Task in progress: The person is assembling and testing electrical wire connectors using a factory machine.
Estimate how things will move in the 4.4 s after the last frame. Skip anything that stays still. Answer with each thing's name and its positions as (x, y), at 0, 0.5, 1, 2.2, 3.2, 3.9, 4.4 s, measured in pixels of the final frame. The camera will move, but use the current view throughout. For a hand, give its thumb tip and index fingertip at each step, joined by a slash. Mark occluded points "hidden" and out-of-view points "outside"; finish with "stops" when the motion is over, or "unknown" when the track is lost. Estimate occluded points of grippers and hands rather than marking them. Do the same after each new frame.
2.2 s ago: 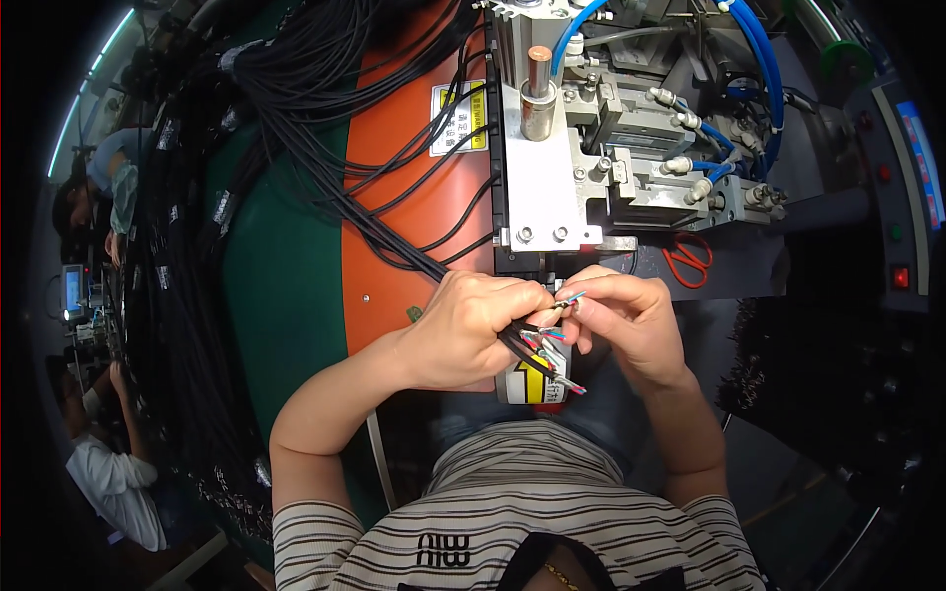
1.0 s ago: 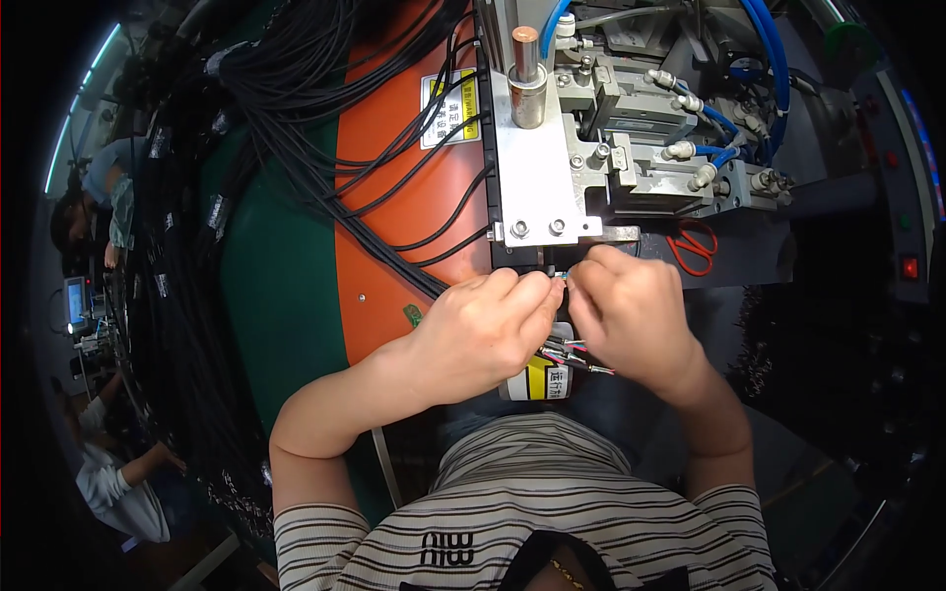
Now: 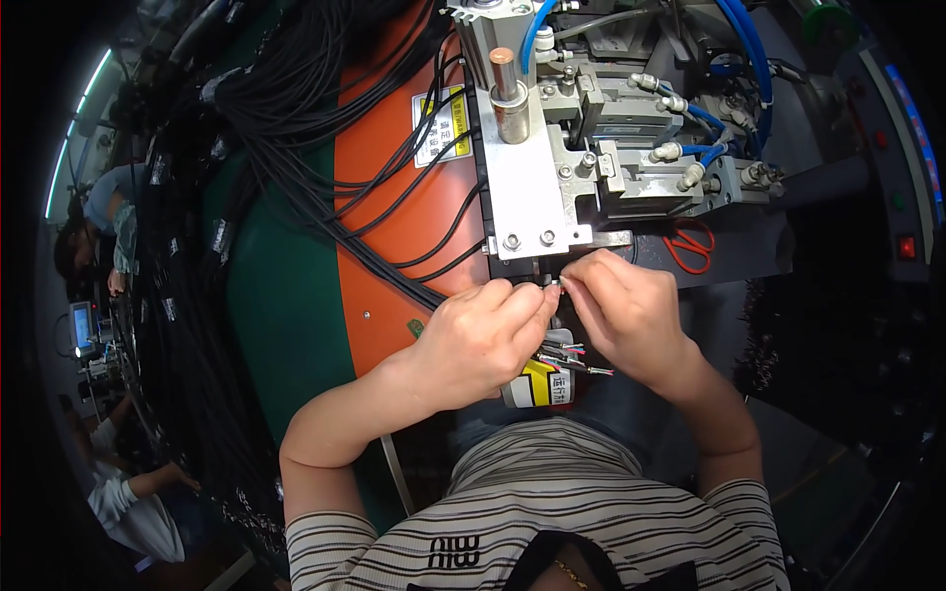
bunch of black cables with stripped colored wire ends: (414, 288) (382, 275) (385, 290) (409, 279) (409, 292) (410, 287) (384, 280)
left hand: (524, 329)/(556, 288) (471, 319)/(507, 286) (500, 340)/(499, 315) (543, 315)/(541, 302) (523, 328)/(543, 291) (532, 329)/(553, 288) (471, 318)/(493, 286)
right hand: (572, 285)/(572, 271) (568, 279)/(572, 280) (543, 336)/(529, 299) (559, 319)/(555, 283) (571, 300)/(583, 298) (572, 290)/(575, 283) (578, 285)/(576, 277)

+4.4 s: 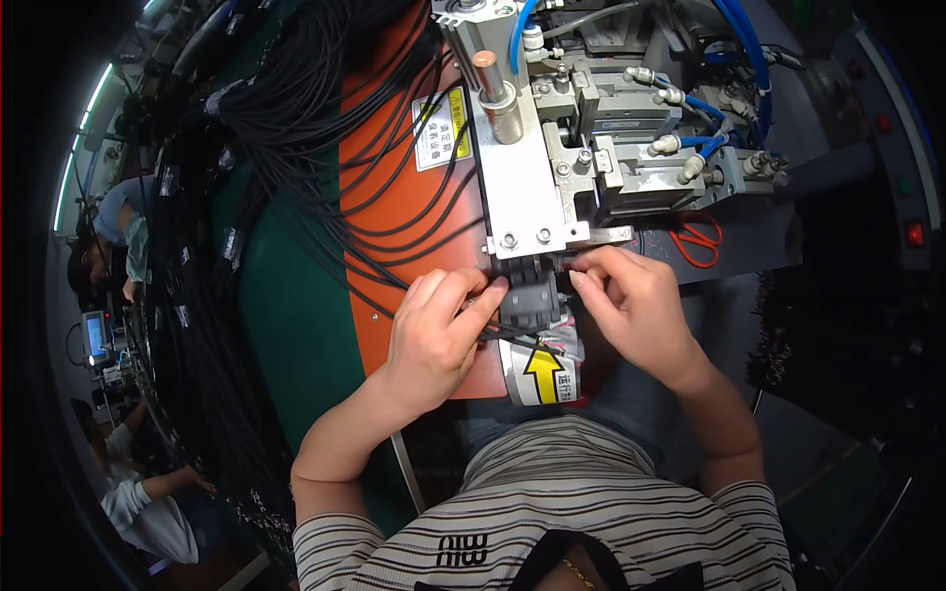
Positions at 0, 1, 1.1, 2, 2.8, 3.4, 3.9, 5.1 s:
bunch of black cables with stripped colored wire ends: (390, 284) (424, 282) (429, 282) (426, 278) (420, 284) (421, 286) (422, 287) (403, 289)
left hand: (476, 318)/(497, 287) (550, 327)/(558, 306) (557, 326)/(566, 309) (546, 317)/(550, 303) (523, 327)/(550, 287) (523, 338)/(561, 287) (526, 336)/(558, 286) (525, 327)/(539, 302)
right hand: (582, 283)/(579, 275) (583, 285)/(569, 285) (581, 289)/(573, 284) (576, 299)/(557, 284) (575, 295)/(583, 292) (578, 292)/(579, 290) (576, 291)/(578, 287) (557, 311)/(549, 296)

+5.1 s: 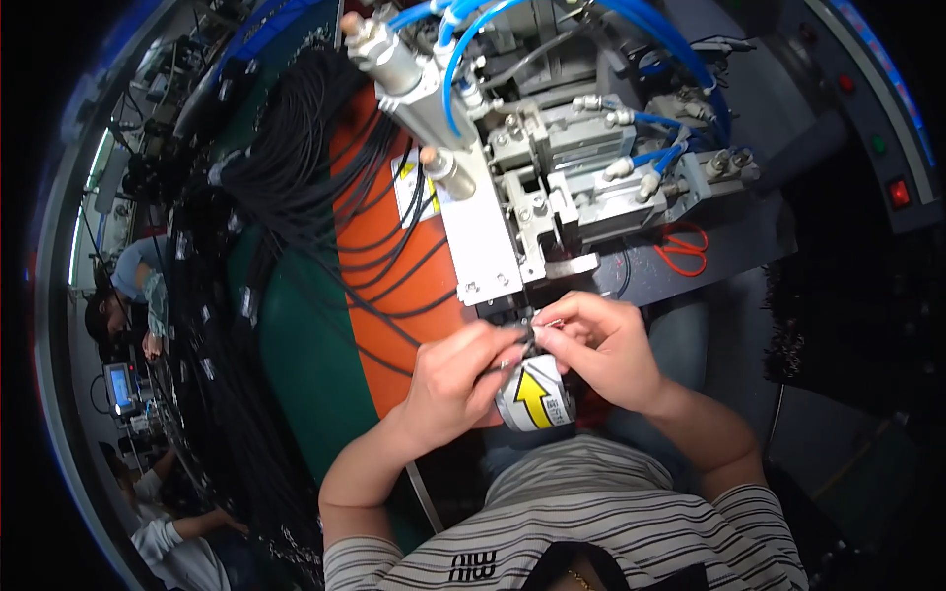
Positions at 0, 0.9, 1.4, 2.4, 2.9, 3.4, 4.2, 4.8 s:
bunch of black cables with stripped colored wire ends: (399, 334) (406, 324) (407, 324) (402, 337) (404, 334) (376, 380) (396, 341) (398, 342)
left hand: (514, 357)/(521, 333) (529, 354)/(526, 338) (529, 350)/(527, 346) (513, 358)/(532, 318) (522, 356)/(541, 317) (478, 348)/(477, 315) (517, 354)/(528, 329) (525, 354)/(535, 332)
right hand: (541, 339)/(533, 326) (547, 344)/(536, 310) (552, 333)/(532, 323) (554, 321)/(561, 320) (557, 310)/(560, 305) (538, 336)/(537, 313) (555, 329)/(543, 327) (561, 328)/(551, 327)

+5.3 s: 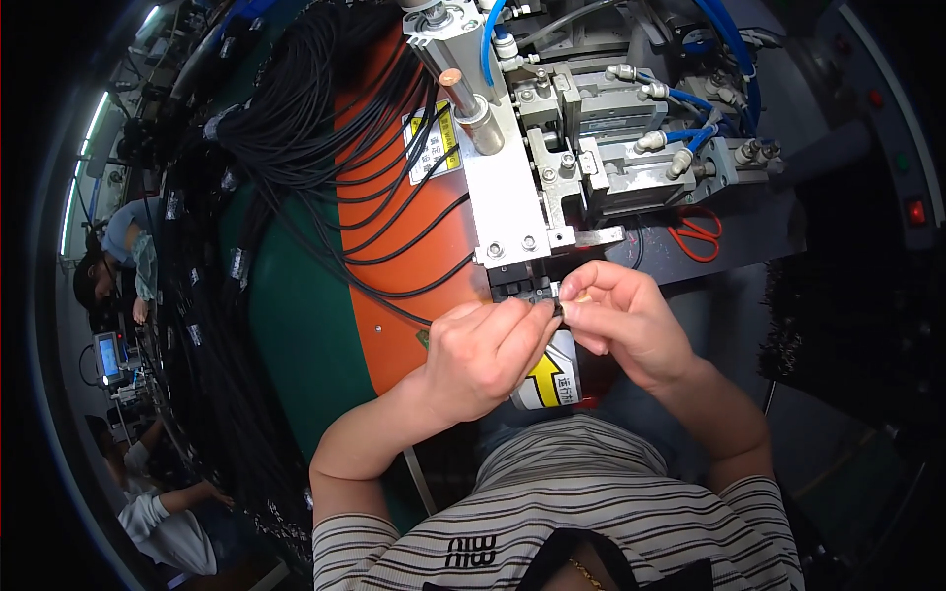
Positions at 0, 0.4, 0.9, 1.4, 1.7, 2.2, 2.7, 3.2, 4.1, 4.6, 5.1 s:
bunch of black cables with stripped colored wire ends: (402, 312) (401, 311) (401, 308) (400, 310) (401, 318) (405, 322) (403, 324) (376, 313) hidden hidden hidden
bunch of black cables with metal connectors: hidden hidden hidden hidden hidden hidden hidden hidden (455, 55) (458, 56) (379, 25)
left hand: (538, 325)/(546, 308) (539, 325)/(534, 322) (544, 331)/(535, 337) (544, 331)/(536, 347) (530, 321)/(543, 304) (525, 335)/(554, 291) (530, 338)/(558, 287) (477, 325)/(500, 299) outside/(454, 5) (481, 21)/outside outside
right hand: (565, 308)/(556, 295) (570, 312)/(558, 284) (569, 313)/(551, 299) (565, 313)/(556, 303) (573, 298)/(581, 297) (571, 296)/(576, 292) (570, 285)/(576, 283) (570, 288)/(575, 286) (484, 385)/(486, 377) (489, 399)/(490, 384) (483, 403)/(487, 386)

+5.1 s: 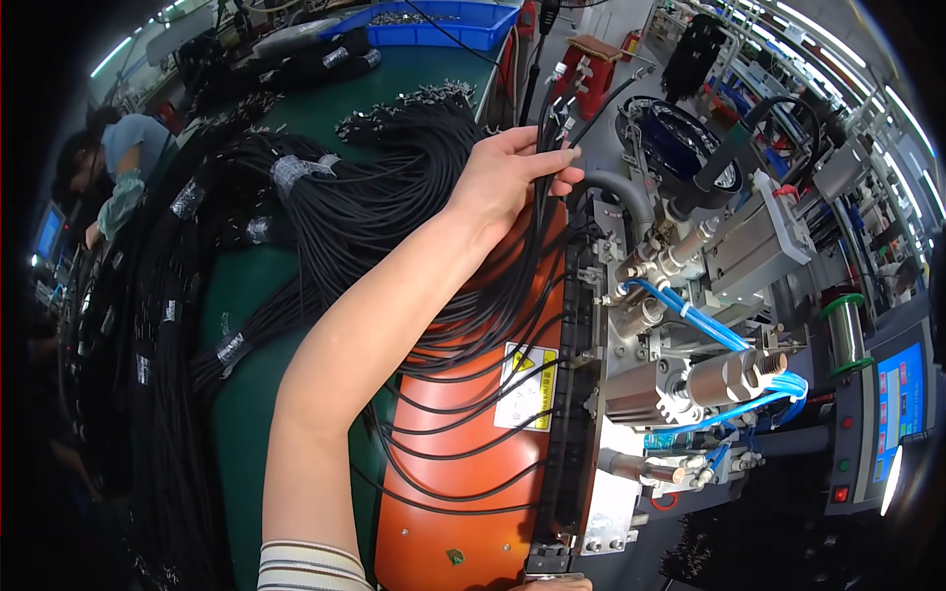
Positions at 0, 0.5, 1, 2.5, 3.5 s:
bunch of black cables with metal connectors: (537, 222) (511, 197) (501, 209) (477, 434) (486, 442)
left hand: (567, 155)/(573, 146) (525, 126)/(539, 115) (508, 136)/(531, 119) (541, 353)/(577, 315) (515, 360)/(556, 331)
right hand: outside outside outside/(507, 590) outside outside/(592, 1)

